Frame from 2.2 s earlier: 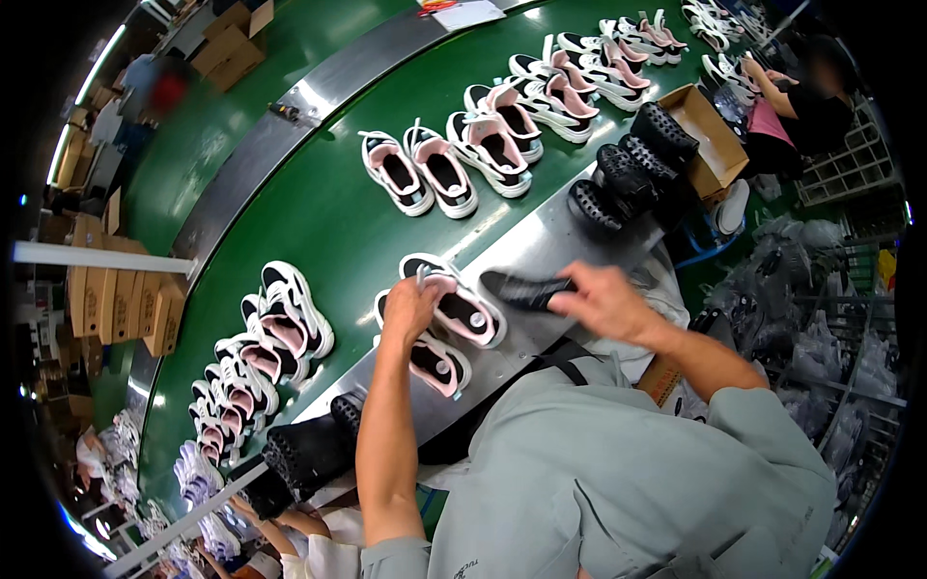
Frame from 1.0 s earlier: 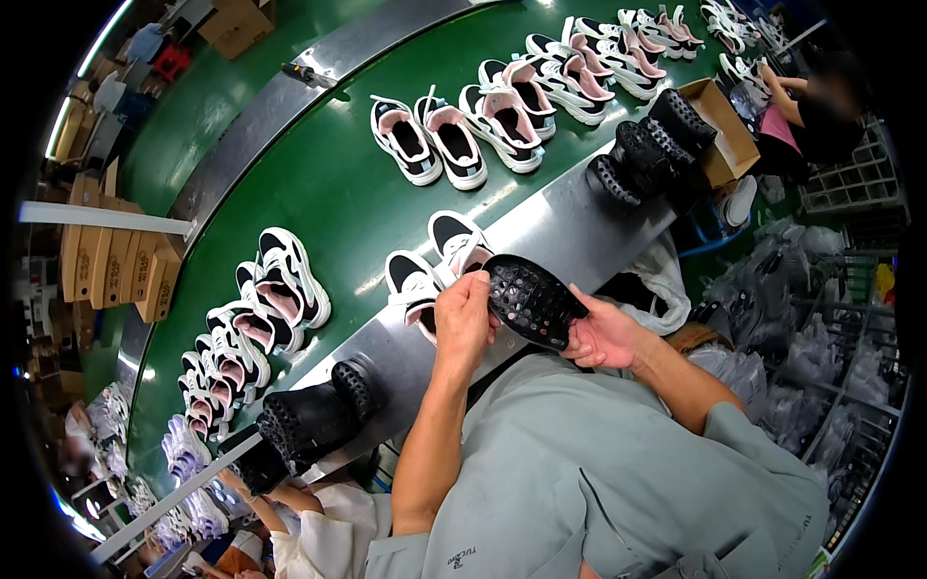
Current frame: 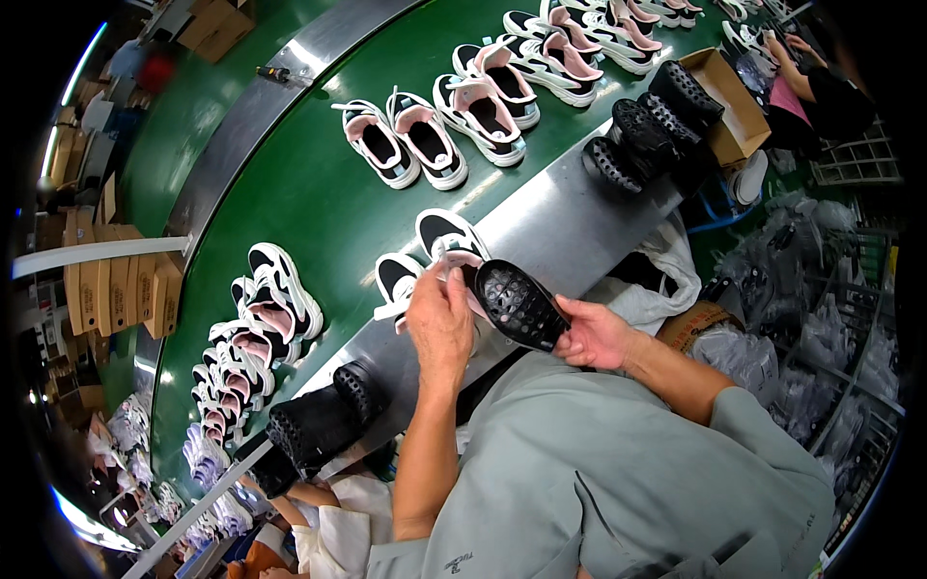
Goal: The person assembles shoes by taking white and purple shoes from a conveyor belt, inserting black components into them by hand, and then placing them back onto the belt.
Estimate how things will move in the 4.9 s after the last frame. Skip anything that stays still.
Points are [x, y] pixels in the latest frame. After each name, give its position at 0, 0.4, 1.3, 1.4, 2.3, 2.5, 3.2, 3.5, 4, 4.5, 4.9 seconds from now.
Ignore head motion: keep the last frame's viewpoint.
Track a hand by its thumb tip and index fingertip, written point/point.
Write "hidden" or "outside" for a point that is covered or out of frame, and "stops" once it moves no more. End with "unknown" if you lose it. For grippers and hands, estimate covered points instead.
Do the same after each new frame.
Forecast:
white and black sneaker with pink lining: [456, 252] [477, 263] [490, 251] [482, 245] [513, 223] stops
white and black sneaker with pink lining: [401, 292] [401, 292] [412, 314] [421, 295] [435, 277] [435, 277] [445, 269] [452, 276] [457, 278] [449, 276] [455, 286]
black perforated plastic shoe insert: [520, 305] [502, 269] hidden hidden hidden hidden hidden hidden hidden hidden hidden
black perforated plastic shoe insert: hidden hidden hidden hidden [381, 367] [470, 361] [474, 273] hidden hidden hidden hidden
left hand: [456, 270]/[447, 270] [475, 257]/[488, 247] [499, 334]/[468, 324] [504, 313]/[476, 306] [436, 407]/[403, 409] [434, 347]/[404, 337] [463, 264]/[455, 271] [458, 278]/[456, 268] [450, 315]/[430, 309] [480, 305]/[473, 303] [489, 333]/[481, 318]
right hand: [560, 293]/[548, 327] [512, 283]/[528, 265] [516, 252]/[512, 234] [506, 257]/[505, 240] [415, 365]/[417, 365] [470, 362]/[468, 356] [482, 286]/[485, 260] [481, 292]/[479, 284] [484, 290]/[465, 295] [447, 244]/[454, 259] [447, 279]/[450, 273]

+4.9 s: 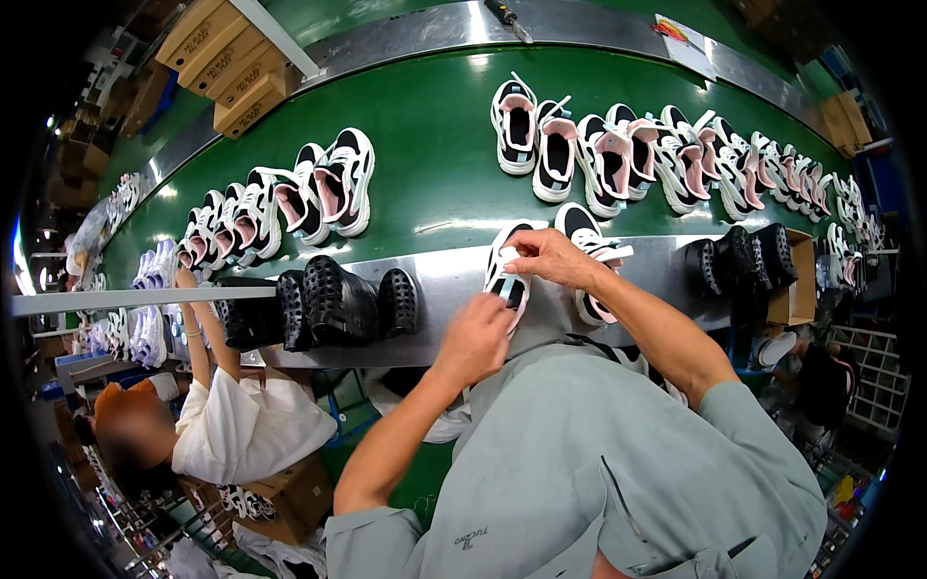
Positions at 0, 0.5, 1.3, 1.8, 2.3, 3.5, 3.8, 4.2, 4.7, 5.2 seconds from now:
white and black sneaker with pink lining: [589, 261] [589, 261] [589, 261] [589, 261] [603, 263] [584, 267] [584, 268] [587, 269] [597, 280] [593, 273]
white and black sneaker with pink lining: [508, 275] [506, 313] [524, 334] [506, 282] stops
left hand: [511, 330]/[513, 314] [475, 329]/[471, 291] [468, 340]/[475, 304] [492, 313]/[482, 300] [576, 303]/[567, 291] [579, 310]/[588, 298] [575, 306]/[579, 294] [596, 318]/[581, 314] [587, 300]/[578, 316] [585, 301]/[577, 317]
right hand: [507, 265]/[510, 262] [526, 307]/[526, 306] [514, 325]/[526, 315] [506, 313]/[510, 302] [626, 273]/[642, 257] [586, 306]/[590, 311] [583, 308]/[590, 310] [583, 312]/[588, 313] [601, 256]/[603, 272] [606, 280]/[611, 289]

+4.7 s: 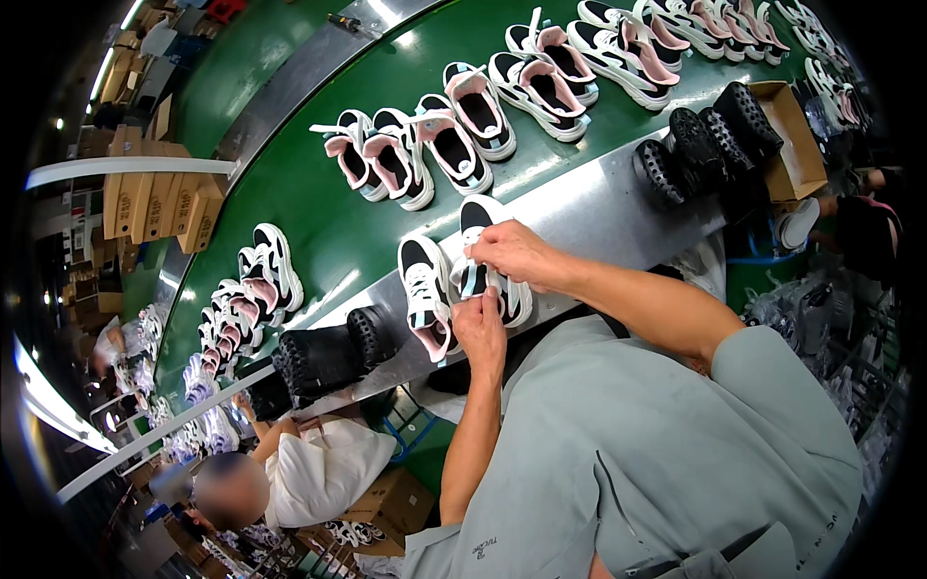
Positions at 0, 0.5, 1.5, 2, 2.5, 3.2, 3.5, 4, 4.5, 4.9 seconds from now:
white and black sneaker with pink lining: [495, 263] [492, 256] [494, 255] [478, 250] [333, 219] [325, 224] stops
white and black sneaker with pink lining: [427, 295] [427, 295] [447, 281] [431, 281] [296, 240] [300, 249] stops
white and black sneaker with pink lining: [356, 156] [356, 156] [356, 156] [356, 156] [356, 156] [374, 184] [441, 272] [464, 277] stops
white and black sneaker with pink lining: [401, 161] [401, 161] [401, 161] [401, 161] [401, 161] [424, 173] [489, 243] [521, 238] [545, 224] [544, 223]
white and black sneaker with pink lining: [453, 145] [453, 145] [453, 145] [453, 145] [453, 145] [493, 91] [481, 99] stops
white and black sneaker with pink lining: [479, 111] [479, 111] [479, 111] [479, 111] [479, 111] [519, 58] [511, 73] stops
white and black sneaker with pink lining: [539, 97] [539, 97] [539, 97] [533, 97] [556, 51] [548, 52] stops
white and black sneaker with pink lining: [556, 64] [556, 64] [556, 64] [554, 62] [592, 32] [585, 47] stops
white and black sneaker with pink lining: [623, 67] [623, 67] [623, 67] [623, 67] [644, 61] [637, 73] stops
left hand: [491, 290]/[495, 304] [494, 287]/[499, 303] [480, 343]/[483, 320] [493, 302]/[476, 300] [340, 262]/[327, 256] [449, 209]/[435, 199] [522, 304]/[503, 286] [505, 197]/[506, 208] [526, 199]/[532, 205] [526, 199]/[531, 206]
right hand: [474, 247]/[487, 260] [499, 264]/[508, 270] [517, 284]/[519, 267] [563, 123]/[560, 86] [575, 82]/[590, 61] [525, 92]/[525, 66] [572, 206]/[572, 194] [546, 235]/[551, 232] [694, 182]/[713, 171] [701, 166]/[720, 159]

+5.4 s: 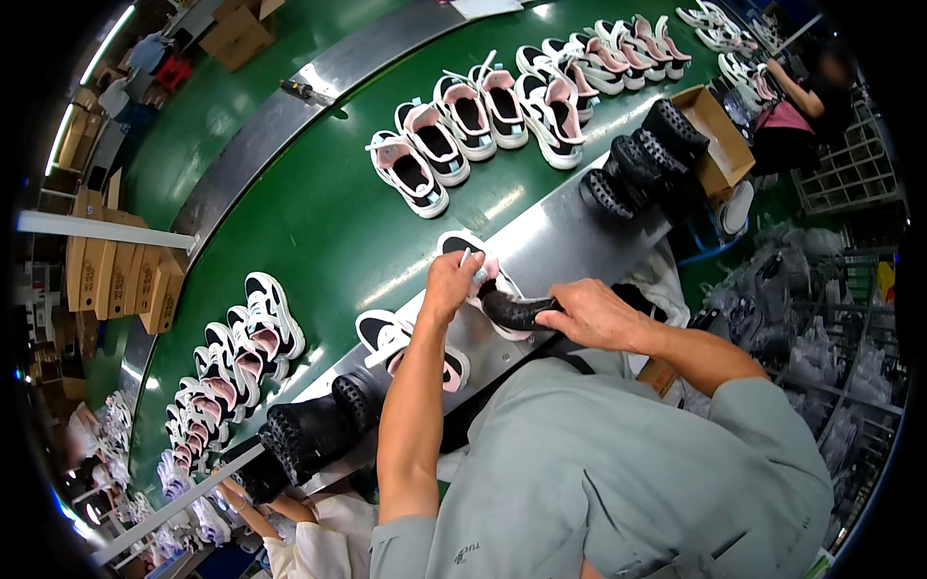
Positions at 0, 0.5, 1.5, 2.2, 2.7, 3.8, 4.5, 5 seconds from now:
white and black sneaker with pink lining: [410, 350] [410, 350] [431, 310] [421, 323] [445, 292] [447, 304] [452, 302] [451, 291]
white and black sneaker with pink lining: [485, 282] [483, 266] [488, 275] [508, 249] stops
black perforated plastic shoe insert: [519, 310] [498, 279] hidden hidden hidden hidden hidden hidden
black perforated plastic shoe insert: hidden hidden [301, 430] [325, 388] [496, 351] hidden hidden hidden
left hand: [480, 257]/[479, 275] [502, 263]/[492, 272] [491, 348]/[477, 340] [357, 425]/[326, 435] [463, 315]/[458, 312] [466, 316]/[440, 300] [439, 333]/[427, 331] [472, 316]/[462, 303]
right hand: [540, 322]/[561, 312] [507, 302]/[516, 285] [508, 280]/[512, 264] [454, 348]/[448, 318] [498, 364]/[516, 336] [475, 311]/[476, 291] [481, 304]/[454, 315] [463, 282]/[472, 279]

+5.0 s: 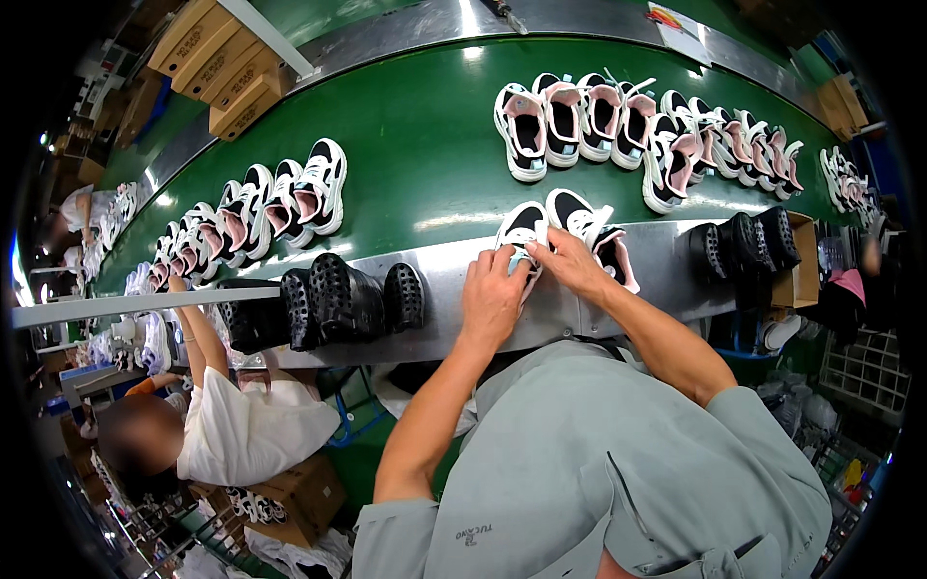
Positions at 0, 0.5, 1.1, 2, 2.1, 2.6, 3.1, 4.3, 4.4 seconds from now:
white and black sneaker with pink lining: [519, 249] [508, 276] [505, 251] [528, 307] [529, 306] [549, 319] [528, 270] [506, 266] [506, 268]
left hand: [522, 282]/[520, 266] [526, 309]/[526, 301] [524, 290]/[524, 285] [486, 324]/[495, 284] [486, 325]/[500, 283] [493, 328]/[512, 290] [515, 314]/[502, 305] [530, 287]/[524, 285] [535, 285]/[524, 283]
right hand: [531, 247]/[538, 251] [537, 252]/[544, 275] [540, 257]/[538, 276] [540, 299]/[541, 302] [541, 303]/[544, 303] [539, 315]/[542, 308] [543, 298]/[559, 271] [541, 286]/[550, 279] [541, 286]/[550, 280]

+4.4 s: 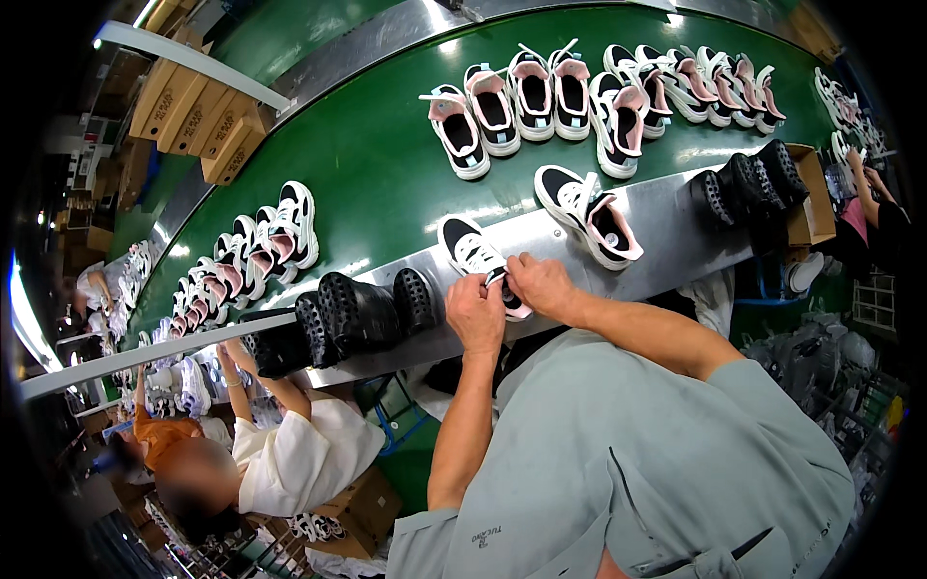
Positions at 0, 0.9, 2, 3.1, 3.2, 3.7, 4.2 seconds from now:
white and black sneaker with pink lining: [588, 217] [583, 232] [578, 233] [571, 234] [571, 236] [578, 240] [578, 240]
left hand: [495, 279]/[484, 279] [555, 240]/[546, 232] [588, 272]/[589, 265] [578, 268]/[563, 274] [574, 268]/[560, 275] [569, 266]/[564, 279] [572, 265]/[568, 278]
right hand: [507, 278]/[516, 270] [588, 254]/[576, 233] [588, 271]/[597, 263] [577, 276]/[584, 273] [588, 265]/[595, 266] [596, 238]/[603, 245] [590, 261]/[591, 269]

